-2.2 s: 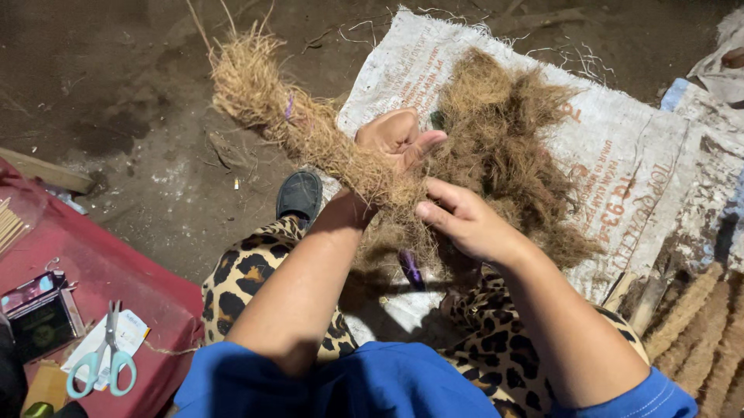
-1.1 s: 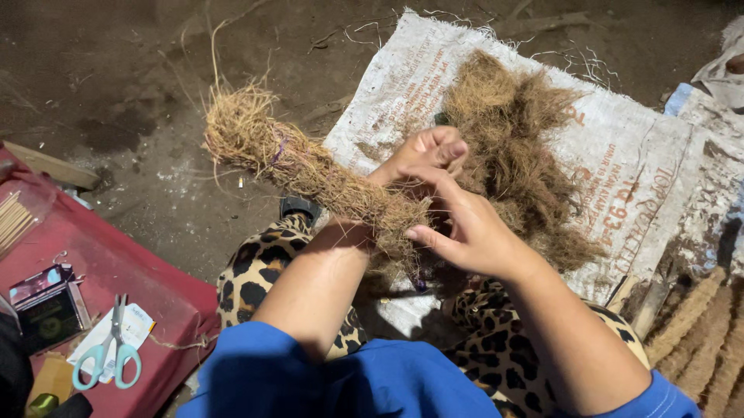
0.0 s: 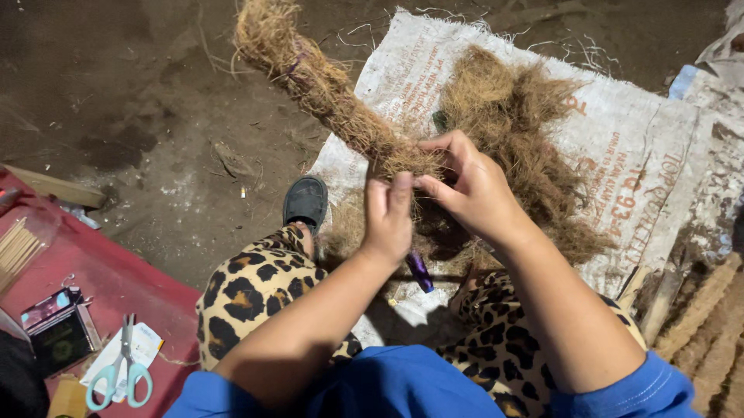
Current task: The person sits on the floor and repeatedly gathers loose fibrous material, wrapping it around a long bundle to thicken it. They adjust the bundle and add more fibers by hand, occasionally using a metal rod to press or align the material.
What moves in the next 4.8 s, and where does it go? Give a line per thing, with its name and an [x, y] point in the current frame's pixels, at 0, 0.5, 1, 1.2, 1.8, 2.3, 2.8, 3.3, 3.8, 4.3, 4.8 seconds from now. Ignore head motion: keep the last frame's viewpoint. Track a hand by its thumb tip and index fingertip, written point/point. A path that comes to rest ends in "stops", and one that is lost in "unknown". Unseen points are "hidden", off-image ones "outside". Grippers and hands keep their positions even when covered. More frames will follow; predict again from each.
coconut-fiber wrapped wooden pole: [389, 151] [391, 153] [393, 160] [389, 157] [389, 150] [387, 148] [391, 147] [408, 140] [420, 137] [403, 151] [406, 159]
left hand: [397, 172]/[405, 158] [410, 150]/[418, 184] [416, 172]/[439, 177] [421, 171]/[437, 173] [417, 157]/[424, 156] [414, 165]/[424, 161] [425, 168]/[416, 155] [424, 183]/[413, 115] [455, 173]/[432, 118] [449, 161]/[447, 146] [439, 162]/[437, 151]
right hand: [419, 182]/[430, 146] [464, 162]/[455, 145] [547, 87]/[544, 98] [565, 86]/[558, 115] [540, 119]/[546, 140] [441, 226]/[440, 241] [404, 240]/[398, 253] [409, 245]/[399, 255] [463, 229]/[454, 242] [502, 199]/[494, 215] [454, 209]/[451, 226]

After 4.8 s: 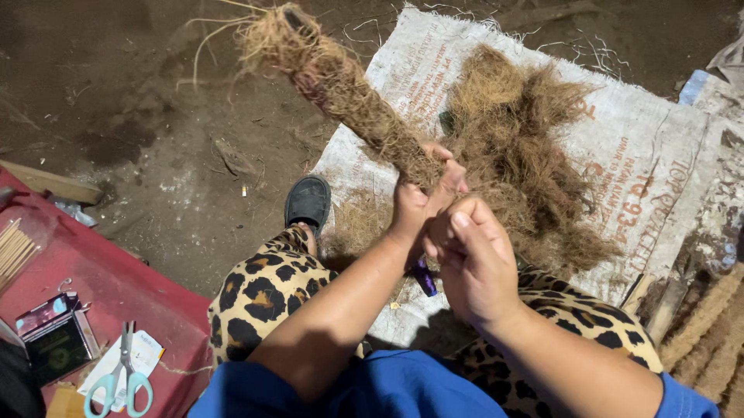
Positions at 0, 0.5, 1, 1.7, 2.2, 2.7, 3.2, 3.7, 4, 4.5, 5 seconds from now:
coconut-fiber wrapped wooden pole: [413, 160] [431, 158] [433, 157] [429, 156] [421, 148] [406, 136] [396, 155] [383, 192] [377, 190] [379, 224] [364, 195]
left hand: [447, 165]/[445, 153] [458, 193]/[467, 149] [481, 190]/[480, 168] [462, 178]/[465, 172] [453, 170]/[458, 199] [430, 157]/[444, 159] [427, 177]/[439, 165] [420, 219]/[439, 203] [413, 218]/[445, 189] [416, 248]/[438, 251] [392, 210]/[425, 217]
right hand: [464, 215]/[460, 232] [520, 211]/[508, 228] [555, 206]/[541, 226] [516, 190]/[509, 206] [485, 191]/[475, 205] [460, 239]/[458, 247] [486, 201]/[479, 185] [497, 194]/[552, 96] [542, 159]/[613, 81] [567, 129]/[574, 107] [503, 163]/[513, 181]

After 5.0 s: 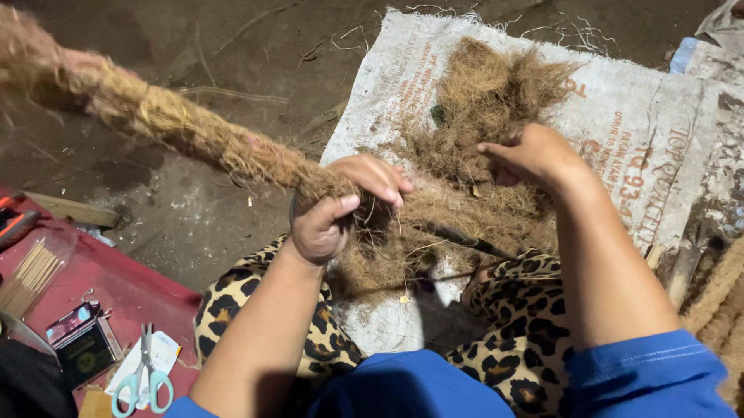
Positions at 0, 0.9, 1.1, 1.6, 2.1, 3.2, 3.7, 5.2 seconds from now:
coconut-fiber wrapped wooden pole: [328, 186] [274, 122] [271, 112] [234, 75] [219, 62] [208, 111] [280, 158] [304, 109]
left hand: [355, 198]/[389, 203] [238, 111]/[247, 83] [228, 102]/[235, 75] [172, 55]/[185, 50] [158, 46]/[169, 45] [179, 99]/[197, 93] [288, 162]/[315, 170] [312, 126]/[340, 136]
right hand: [483, 148]/[497, 165] [372, 224]/[381, 215] [367, 233]/[375, 246] [426, 334]/[458, 331] [616, 233]/[616, 221] [639, 219]/[625, 231] [509, 243]/[506, 237] [427, 83]/[435, 79]

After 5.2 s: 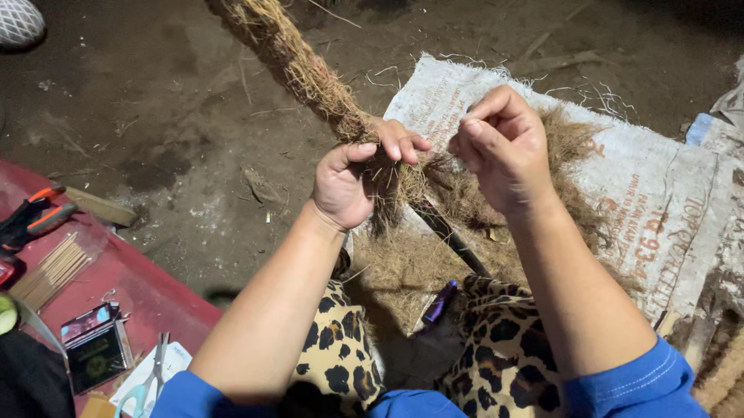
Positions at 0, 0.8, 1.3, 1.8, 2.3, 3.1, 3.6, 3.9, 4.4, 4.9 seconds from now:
coconut-fiber wrapped wooden pole: [363, 134] [352, 141] [347, 149] [372, 135] [367, 127] [374, 118] [368, 105] [359, 97] [354, 96] [365, 101]
left hand: [368, 149]/[391, 161] [356, 154]/[376, 167] [353, 168]/[374, 187] [389, 150]/[420, 157] [382, 147]/[410, 159] [391, 123]/[417, 138] [383, 105]/[413, 115] [372, 98]/[400, 104] [364, 95]/[394, 102] [378, 103]/[408, 114]
right hand: [471, 123]/[478, 121] [435, 234]/[431, 111] [426, 241]/[416, 123] [426, 248]/[412, 212] [454, 165]/[445, 156] [410, 190]/[418, 179] [371, 279]/[375, 273] [385, 308]/[376, 300] [419, 360]/[413, 358] [363, 329]/[367, 329]

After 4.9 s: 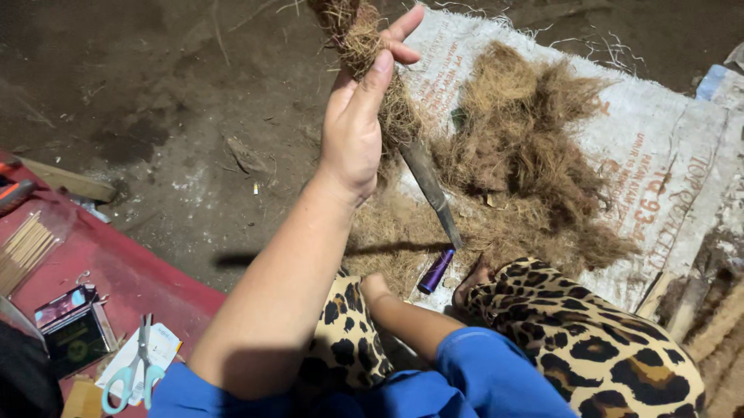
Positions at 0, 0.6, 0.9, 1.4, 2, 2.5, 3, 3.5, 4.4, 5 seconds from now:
coconut-fiber wrapped wooden pole: [367, 56] [376, 62] [346, 73] [242, 68] [327, 85] [405, 98] [417, 102] [424, 89] [478, 51] [495, 71]
purple thread spool: [436, 269] [436, 269] [453, 238] [416, 258] [425, 275] stops
left hand: [383, 58]/[418, 71] [390, 59]/[423, 80] [322, 43]/[366, 74] [122, 35]/[190, 53] [329, 76]/[374, 96] [429, 113]/[464, 133] [416, 119]/[465, 58] [370, 97]/[344, 104] [361, 162]/[366, 155] [357, 92]/[362, 85]
right hand: [364, 298]/[368, 297] [406, 260]/[406, 257] [438, 264]/[434, 255] [419, 286]/[425, 276] [416, 254]/[408, 246] [431, 151]/[447, 100] [424, 149]/[422, 124] [440, 131]/[431, 113] [477, 82]/[476, 59] [507, 92]/[492, 69]

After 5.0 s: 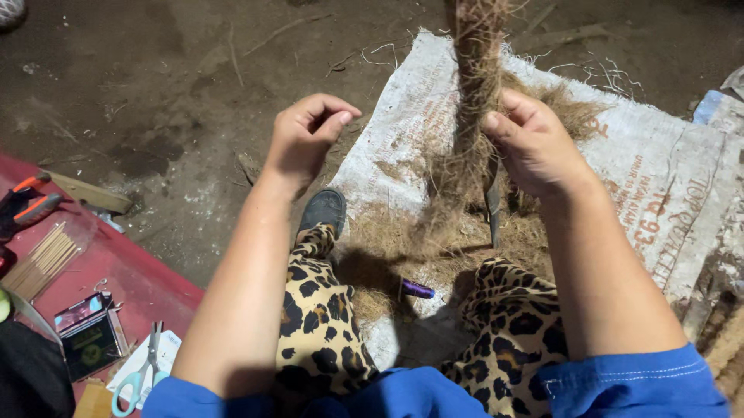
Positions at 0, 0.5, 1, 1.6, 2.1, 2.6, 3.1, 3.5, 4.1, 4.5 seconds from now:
coconut-fiber wrapped wooden pole: [477, 99] [471, 105] [454, 113] [465, 109] [462, 105] [451, 105] [428, 106] [422, 110] [409, 112] [405, 107]
left hand: [351, 118]/[356, 111] [455, 189]/[424, 179] [448, 169]/[453, 167] [376, 155]/[379, 152] [337, 121]/[352, 126] [344, 129]/[349, 78] [346, 106]/[359, 115] [355, 154]/[354, 175] [375, 107]/[366, 132] [392, 136]/[374, 159]
right hand: [488, 118]/[474, 97] [480, 117]/[468, 96] [461, 170]/[474, 90] [489, 145]/[482, 95] [481, 135]/[477, 96] [471, 133]/[472, 92] [452, 146]/[443, 117] [447, 149]/[437, 120] [436, 152]/[428, 123] [431, 145]/[423, 120]

